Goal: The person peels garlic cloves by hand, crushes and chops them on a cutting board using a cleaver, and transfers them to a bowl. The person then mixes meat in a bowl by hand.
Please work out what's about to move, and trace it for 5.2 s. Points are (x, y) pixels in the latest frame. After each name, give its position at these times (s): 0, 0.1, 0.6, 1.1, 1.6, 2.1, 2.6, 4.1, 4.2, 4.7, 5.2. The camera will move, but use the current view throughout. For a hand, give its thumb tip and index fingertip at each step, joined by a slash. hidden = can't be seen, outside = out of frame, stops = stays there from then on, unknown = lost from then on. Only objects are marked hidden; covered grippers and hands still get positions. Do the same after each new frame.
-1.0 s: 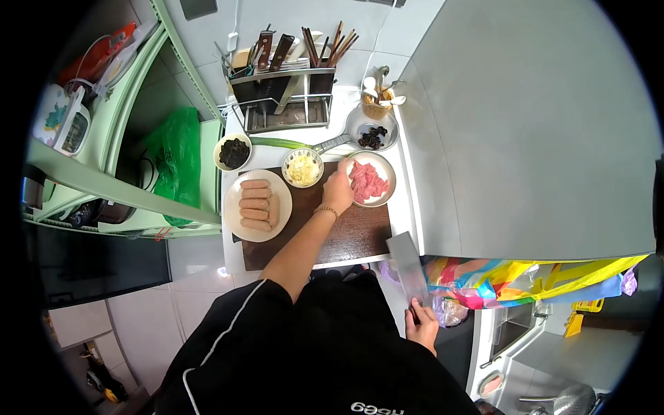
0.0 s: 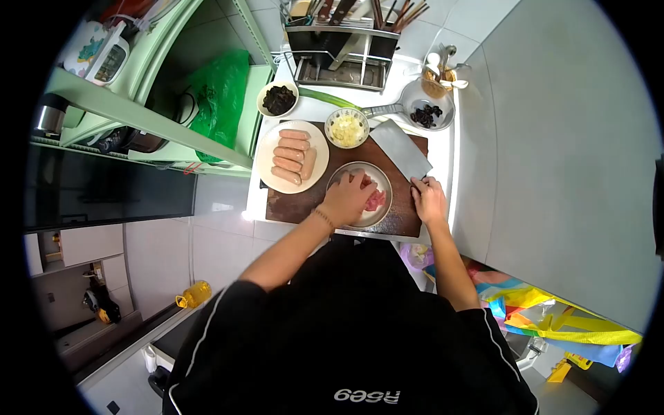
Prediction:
raw pink meat pieces: (369, 195) (371, 197) (357, 194) (354, 198) (361, 193) (354, 200) (358, 198) (364, 203) (365, 202) (360, 201) (358, 200)
left hand: (361, 208)/(374, 186) (360, 204)/(372, 191) (353, 191)/(365, 175) (350, 177)/(354, 178) (351, 200)/(348, 198) (349, 174)/(360, 178) (348, 190)/(354, 166) (361, 194)/(361, 197) (362, 194)/(362, 196) (355, 187)/(359, 179) (355, 211)/(364, 169)
right hand: (415, 189)/(414, 178) (417, 189)/(418, 177) (367, 199)/(370, 176) (376, 192)/(370, 184) (364, 204)/(364, 196) (371, 194)/(371, 198) (378, 189)/(372, 185) (374, 185)/(375, 184) (376, 188)/(376, 185) (388, 186)/(390, 184) (360, 199)/(354, 200)

